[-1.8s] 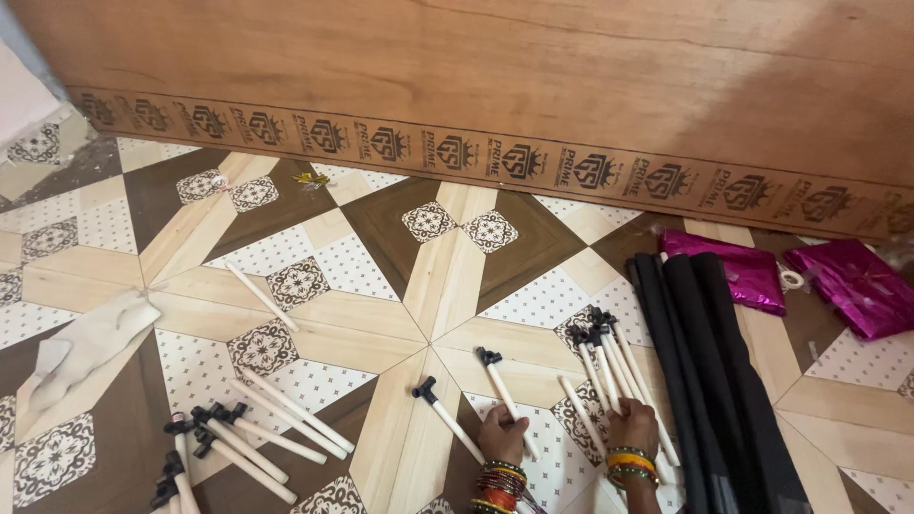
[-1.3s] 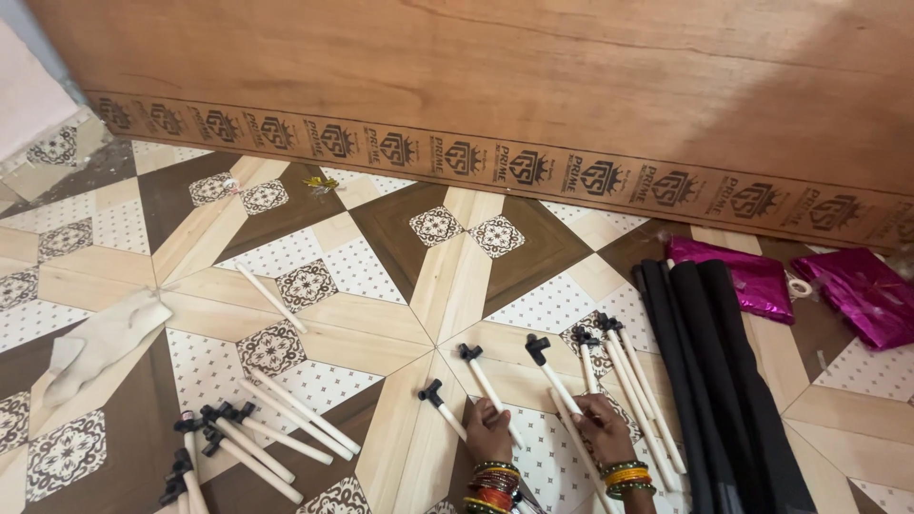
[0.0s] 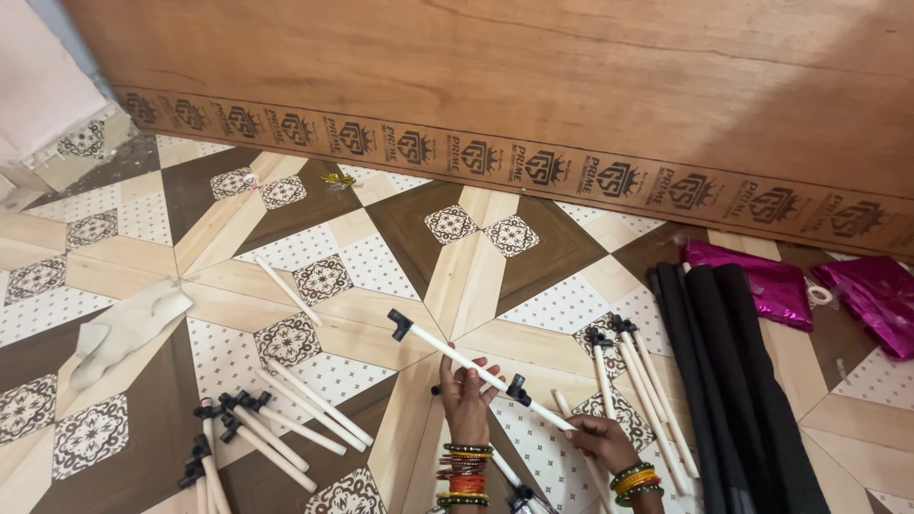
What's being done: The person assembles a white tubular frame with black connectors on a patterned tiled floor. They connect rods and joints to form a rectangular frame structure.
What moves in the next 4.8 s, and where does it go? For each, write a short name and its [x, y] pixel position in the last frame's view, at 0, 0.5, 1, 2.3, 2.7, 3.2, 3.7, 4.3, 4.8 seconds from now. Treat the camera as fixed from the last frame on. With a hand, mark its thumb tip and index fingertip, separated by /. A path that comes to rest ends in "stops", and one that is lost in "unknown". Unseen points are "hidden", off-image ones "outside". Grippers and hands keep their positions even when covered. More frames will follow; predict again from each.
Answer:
white rod with black connector: [450, 353] [451, 354] [446, 359] [476, 361] [477, 355] [507, 372] [500, 375] [456, 336] [454, 340]
white rod with black connector: [554, 418] [542, 410] [531, 428] [538, 444] [604, 379] [608, 389] [603, 412] stops
white rod with black connector: [646, 364] [646, 364] [646, 364] [646, 364] [646, 364] [646, 364] [640, 367] [588, 394] [575, 389]
left hand: [472, 368]/[453, 348] [471, 369]/[453, 353] [466, 377]/[451, 364] [502, 392]/[501, 375] [501, 386]/[498, 373] [527, 401]/[527, 391] [523, 403]/[521, 392] [488, 367]/[483, 347] [487, 372]/[482, 352]
right hand: [568, 434]/[562, 432] [561, 440]/[558, 436] [554, 453]/[548, 453] [564, 484]/[555, 478] [610, 420]/[620, 425] [625, 406]/[624, 401] [648, 392]/[656, 388] [596, 405]/[596, 389] [587, 400]/[587, 381]

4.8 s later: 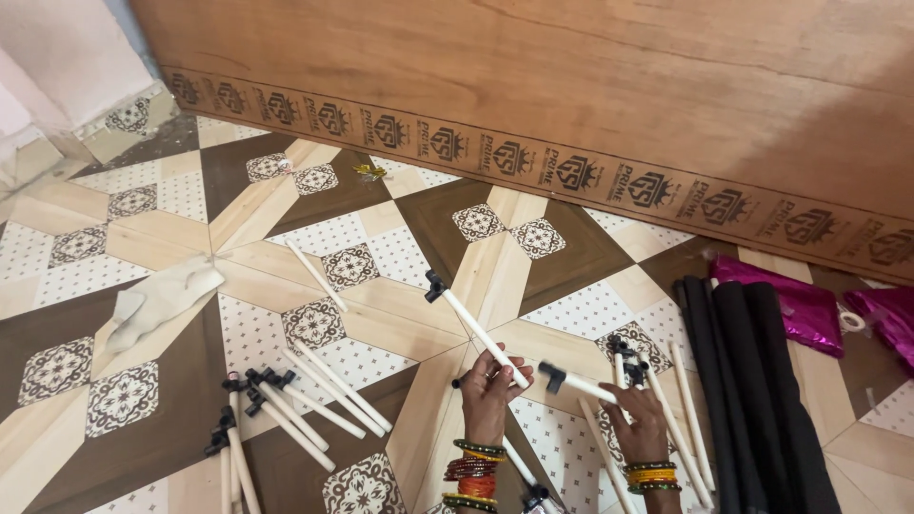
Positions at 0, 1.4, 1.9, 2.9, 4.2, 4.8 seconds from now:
white rod with black connector: [478, 334] [487, 350] [463, 336] [458, 339] [514, 355] [573, 418]
white rod with black connector: [594, 391] [605, 388] [558, 415] [556, 412] [596, 362] [667, 335]
left hand: [509, 367]/[505, 348] [513, 380]/[507, 364] [494, 368]/[487, 349] [488, 370]/[484, 351] [523, 392]/[523, 386] [563, 441]/[565, 425]
right hand: [605, 403]/[606, 385] [602, 405]/[617, 396] [554, 419]/[562, 410] [554, 416]/[567, 408] [583, 376]/[578, 375] [644, 339]/[664, 314]

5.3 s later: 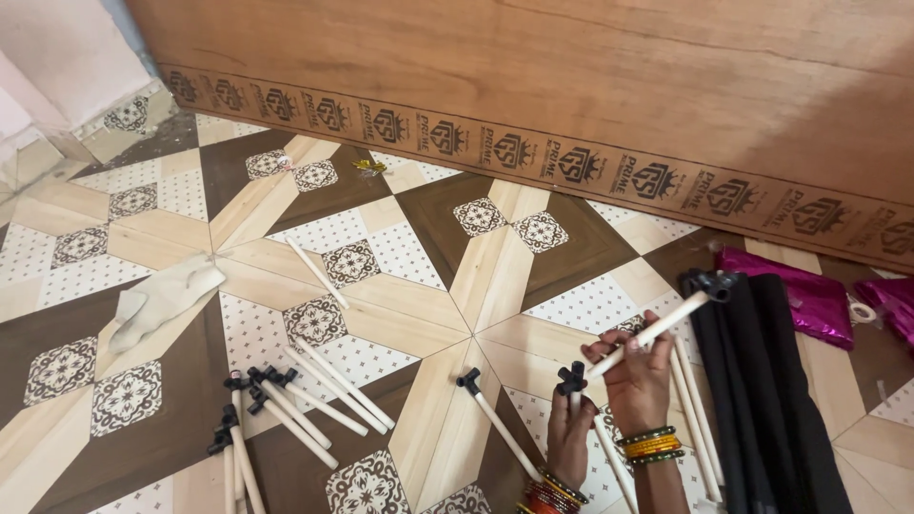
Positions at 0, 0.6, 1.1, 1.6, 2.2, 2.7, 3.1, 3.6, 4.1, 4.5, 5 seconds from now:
white rod with black connector: [574, 404] [578, 407] [576, 420] [566, 410] [586, 416] [581, 417] [554, 463] [621, 448] [572, 439] [564, 444] [582, 448]
white rod with black connector: [651, 333] [667, 323] [649, 320] [609, 307] [590, 309] [605, 329] [614, 324] [604, 342] [494, 349] [543, 337] [533, 349]
two-segment white rod with black connectors: [524, 461] [524, 461] [524, 461] [524, 461] [524, 461] [524, 461] [524, 461] [524, 461] [524, 461] [526, 466] [514, 481]
left hand: [588, 403]/[584, 381] [591, 400]/[585, 389] [595, 404]/[586, 388] [581, 401]/[574, 396] [600, 408]/[600, 408] [599, 411]/[585, 399] [576, 406]/[573, 405] [599, 422]/[627, 432] [552, 398]/[554, 395] [521, 402]/[523, 409] [518, 425]/[504, 439]
right hand: [632, 340]/[645, 314] [643, 334]/[658, 305] [629, 332]/[637, 302] [586, 341]/[585, 333] [583, 338]/[570, 329] [602, 272]/[635, 267] [643, 264]/[632, 275] [600, 277]/[587, 286] [587, 445]/[586, 440] [575, 441]/[576, 449] [575, 448]/[587, 441]

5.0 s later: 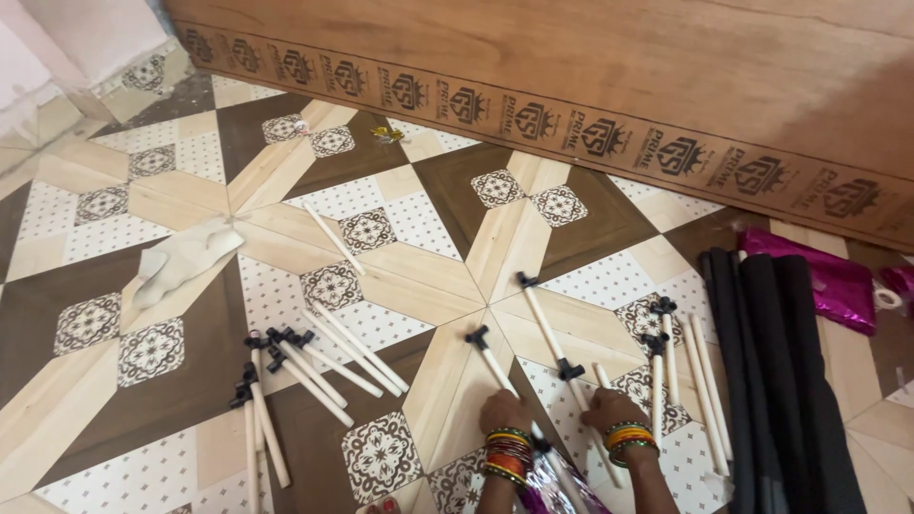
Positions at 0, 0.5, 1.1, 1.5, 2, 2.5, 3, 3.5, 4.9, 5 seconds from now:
white rod with black connector: [657, 393] [657, 393] [657, 393] [657, 393] [657, 393] [657, 393] [658, 393] [625, 388] [536, 447] [537, 450]
two-segment white rod with black connectors: [534, 433] [515, 377] [504, 370] [498, 371] [490, 374] [503, 386] [500, 377] [489, 358] [442, 328] [444, 326]
shiny silver and magenta foil packet: [557, 487] [557, 487] [568, 486] outside outside stops
left hand: [527, 394]/[513, 408] [491, 348]/[482, 360] [536, 392]/[511, 402] [521, 393]/[508, 406] [513, 397]/[502, 400] [522, 403]/[515, 419] [521, 398]/[516, 415] [523, 397]/[520, 390] [473, 360]/[487, 364] [476, 358]/[489, 365]
right hand: [582, 419]/[594, 412] [587, 410]/[599, 407] [559, 432]/[573, 441] [536, 504]/[544, 482] [575, 440]/[580, 433] [598, 425]/[605, 414] [645, 413]/[661, 400] [627, 409]/[627, 402] [539, 466]/[549, 452] [539, 469]/[548, 455]

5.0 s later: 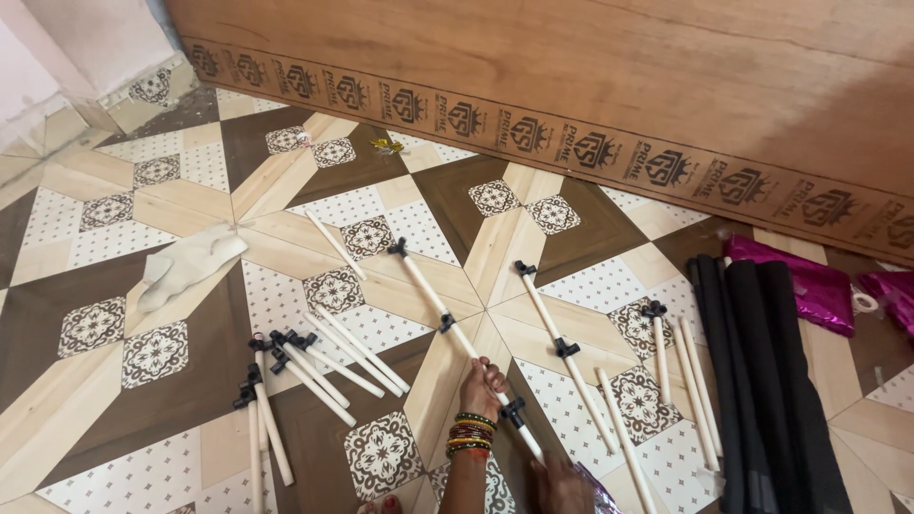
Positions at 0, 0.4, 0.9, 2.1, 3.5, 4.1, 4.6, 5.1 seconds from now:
white rod with black connector: [588, 398] [588, 398] [588, 398] [588, 398] [557, 380] [547, 383] [552, 392] [592, 403]
white rod with black connector: [533, 445] [541, 436] [534, 428] [556, 469] [551, 416] stops
white rod with black connector: [543, 307] [543, 307] [543, 307] [543, 307] [520, 307] [517, 301] [519, 306] [562, 301]
two-segment white rod with black connectors: [446, 323] [465, 289] [454, 302] [454, 314] [453, 323] stops
white rod with black connector: [661, 354] [661, 354] [661, 354] [659, 351] [606, 402] [594, 403] [596, 400] [622, 365]
left hand: [474, 356]/[487, 363] [489, 340]/[502, 349] [486, 350]/[499, 352] [501, 377]/[493, 361] [580, 409]/[580, 400] [567, 404]/[558, 386] [561, 406]/[541, 383] [597, 429]/[598, 411]
right hand: [535, 463]/[544, 450] [542, 454]/[547, 437] [535, 448]/[540, 438] [651, 389]/[649, 371] [614, 434]/[603, 421] [601, 436]/[594, 420] [603, 433]/[596, 420] [602, 387]/[602, 374]

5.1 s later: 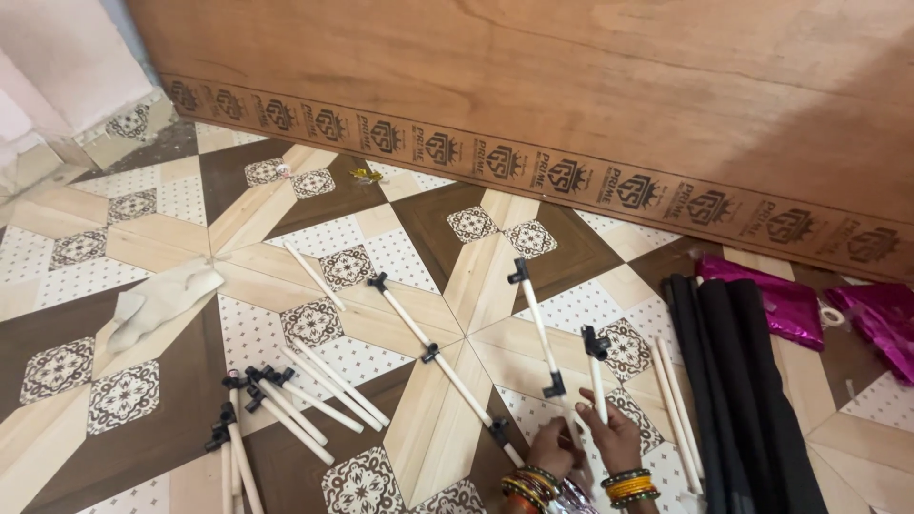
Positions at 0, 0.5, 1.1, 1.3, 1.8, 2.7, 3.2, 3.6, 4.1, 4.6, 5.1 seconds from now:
white rod with black connector: [571, 425] [599, 426] hidden hidden hidden [578, 441] [578, 441] [578, 441] [578, 441] [578, 441] hidden
white rod with black connector: [516, 458] [516, 458] [516, 458] [516, 458] [516, 458] [528, 455] [545, 465] [535, 479] hidden hidden hidden
white rod with black connector: [537, 323] [549, 338] [513, 365] [511, 365] [517, 361] [530, 371] stops
two-segment white rod with black connectors: [430, 353] [430, 353] [430, 353] [430, 353] [430, 353] [462, 360] [479, 374] [465, 417] [488, 440] [486, 440] [463, 438]
white rod with black connector: [598, 385] [590, 393] [568, 400] [566, 400] [562, 396] [512, 386] [532, 405] [521, 428] [481, 359] [455, 365] [477, 397]
left hand: [577, 453]/[577, 434] [550, 413]/[562, 388] [486, 346]/[481, 325] [484, 347]/[482, 330] [473, 358]/[453, 347] [502, 393]/[493, 396] [419, 344]/[430, 332] [359, 325]/[372, 317] [377, 342]/[389, 322] [356, 343]/[368, 312] [343, 339]/[356, 310]
right hand: [580, 409]/[579, 395] [572, 402]/[572, 390] [557, 415]/[559, 404] [555, 415]/[558, 400] [561, 419]/[572, 424] [514, 407]/[514, 393] [531, 431]/[523, 424] [527, 458]/[517, 457] [478, 388]/[459, 374] [455, 395]/[439, 394] [483, 428]/[463, 423]

